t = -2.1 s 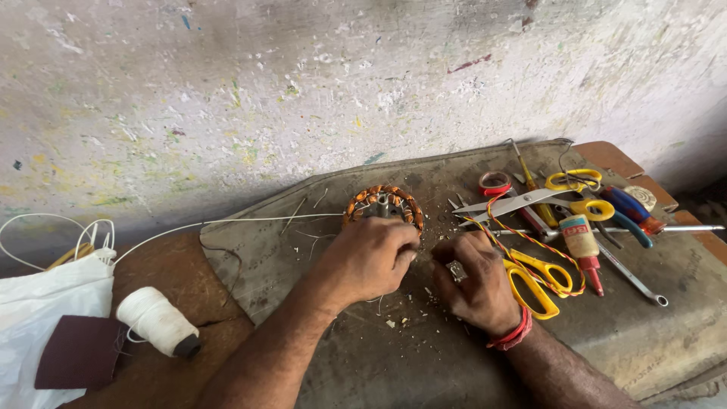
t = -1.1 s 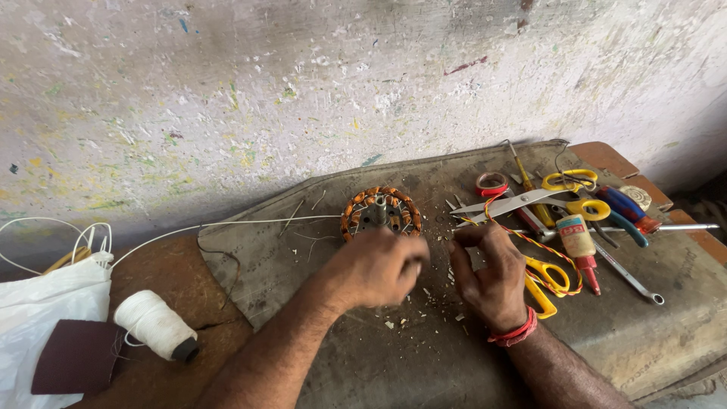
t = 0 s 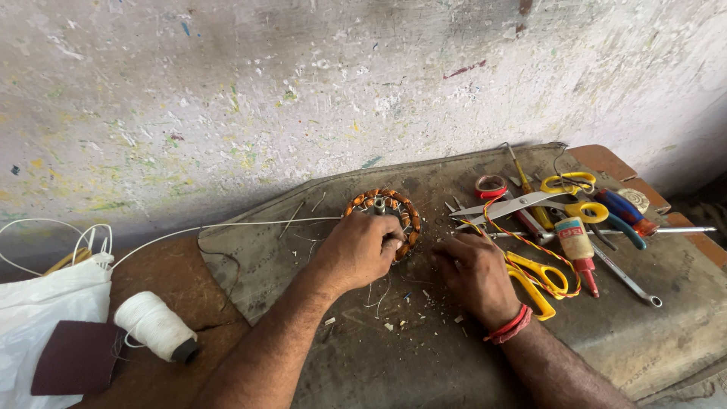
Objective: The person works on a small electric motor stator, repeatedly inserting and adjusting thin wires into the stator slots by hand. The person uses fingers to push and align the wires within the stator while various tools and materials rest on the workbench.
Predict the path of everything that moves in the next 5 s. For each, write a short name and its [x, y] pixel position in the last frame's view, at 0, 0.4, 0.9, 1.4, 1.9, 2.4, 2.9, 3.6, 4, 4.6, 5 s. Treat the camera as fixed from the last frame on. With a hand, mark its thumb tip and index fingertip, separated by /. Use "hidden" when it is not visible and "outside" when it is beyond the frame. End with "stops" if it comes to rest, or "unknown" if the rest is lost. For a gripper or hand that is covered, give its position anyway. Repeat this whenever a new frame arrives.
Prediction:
left hand: [397, 245]/[400, 244] [395, 238]/[399, 235] [395, 235]/[397, 236] [393, 235]/[393, 236] [403, 228]/[405, 225] [416, 236]/[417, 232] [394, 242]/[402, 224] [409, 251]/[411, 237] [411, 251]/[410, 232] [408, 249]/[408, 237] [404, 247]/[404, 240]
right hand: [437, 258]/[437, 249] [443, 237]/[448, 230] [413, 242]/[415, 228] [414, 234]/[417, 219] [419, 255]/[421, 247] [420, 268]/[417, 262] [421, 244]/[421, 241] [427, 228]/[429, 229] [426, 226]/[427, 231] stops

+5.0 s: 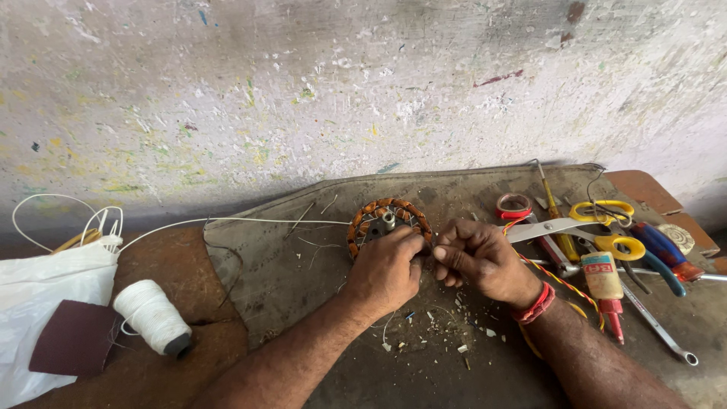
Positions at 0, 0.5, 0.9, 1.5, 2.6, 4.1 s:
left hand: [415, 264]/[416, 256] [427, 258]/[425, 257] [414, 265]/[419, 248] [414, 260]/[419, 245] [432, 265]/[426, 256] [435, 265]/[431, 256]
right hand: [440, 251]/[441, 255] [482, 219]/[484, 223] [438, 280]/[423, 260] [443, 276]/[443, 270] [449, 254]/[454, 254] [450, 252]/[460, 255]

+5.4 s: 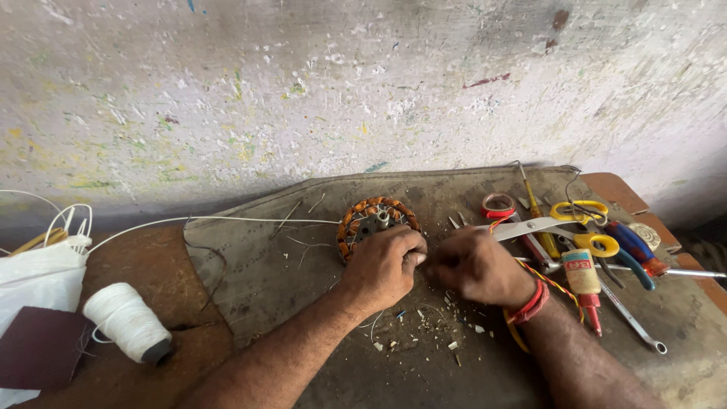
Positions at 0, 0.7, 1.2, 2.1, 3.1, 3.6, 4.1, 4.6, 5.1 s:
left hand: [420, 257]/[419, 256] [415, 256]/[419, 253] [421, 254]/[419, 254] [424, 256]/[422, 254] [424, 259]/[423, 254] [423, 259]/[422, 256] [418, 260]/[426, 248] [415, 258]/[417, 231] [414, 258]/[418, 228]
right hand: [433, 274]/[436, 266] [443, 273]/[435, 270] [434, 273]/[433, 264] [445, 254]/[444, 248] [445, 276]/[436, 273] [446, 252]/[447, 250] [447, 247]/[453, 254] [433, 272]/[432, 258] [434, 254]/[437, 249]

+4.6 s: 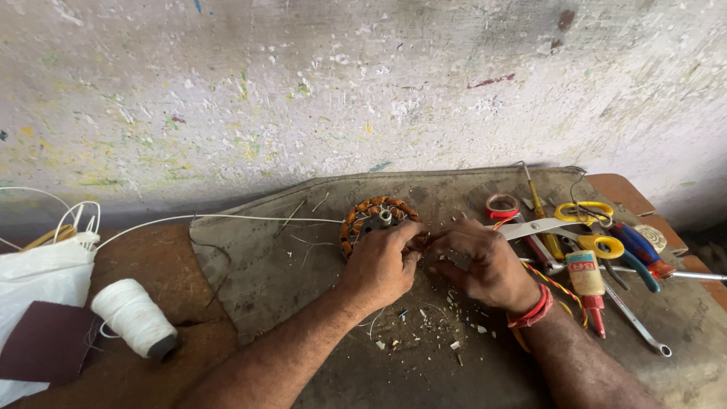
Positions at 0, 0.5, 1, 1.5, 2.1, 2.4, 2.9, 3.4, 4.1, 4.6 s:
left hand: [417, 256]/[420, 230] [417, 256]/[421, 227] [418, 256]/[418, 227] [418, 256]/[420, 228] [417, 256]/[420, 225] [414, 250]/[420, 231] [387, 212]/[385, 192] [391, 217]/[394, 200] stops
right hand: [436, 270]/[435, 256] [437, 252]/[439, 247] [436, 246]/[439, 238] [433, 259]/[430, 246] [435, 248]/[439, 241] [436, 248]/[439, 239] [441, 259]/[440, 246] [425, 276]/[407, 233] [422, 268]/[406, 243] [420, 270]/[404, 249]

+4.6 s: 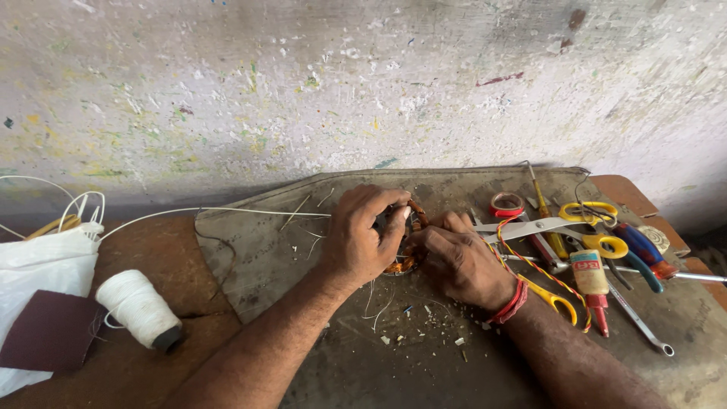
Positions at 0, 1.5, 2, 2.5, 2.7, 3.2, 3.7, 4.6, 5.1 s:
left hand: [401, 212]/[404, 198] [407, 221]/[416, 201] [411, 222]/[416, 200] [422, 226]/[419, 190] [421, 221]/[419, 186] [428, 276]/[413, 267] [417, 270]/[410, 262] [409, 240]/[397, 237] [415, 260]/[404, 264]
right hand: [426, 266]/[411, 244] [456, 250]/[454, 244] [467, 229]/[472, 220] [450, 275]/[464, 276] [441, 292]/[448, 278] [449, 279]/[456, 272] [445, 275]/[449, 268] [457, 253]/[461, 244] [446, 248]/[447, 237]

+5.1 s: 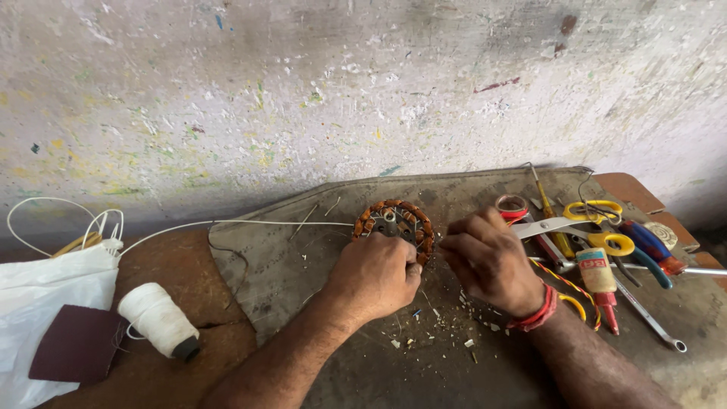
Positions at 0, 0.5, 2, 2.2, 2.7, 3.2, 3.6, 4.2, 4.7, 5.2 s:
left hand: [416, 268]/[406, 272] [415, 263]/[408, 263] [422, 269]/[422, 263] [423, 269]/[425, 264] [420, 263]/[425, 249] [417, 268]/[439, 223] [421, 262]/[439, 229] [419, 266]/[449, 241] [421, 264]/[445, 241] [415, 261]/[446, 231]
right hand: [445, 255]/[445, 244] [417, 224]/[417, 213] [443, 287]/[445, 278] [439, 291]/[441, 281] [441, 294]/[441, 285] [443, 299]/[436, 287] [445, 292]/[441, 283] [444, 283]/[445, 275] [453, 265]/[453, 268] [474, 280]/[483, 264]

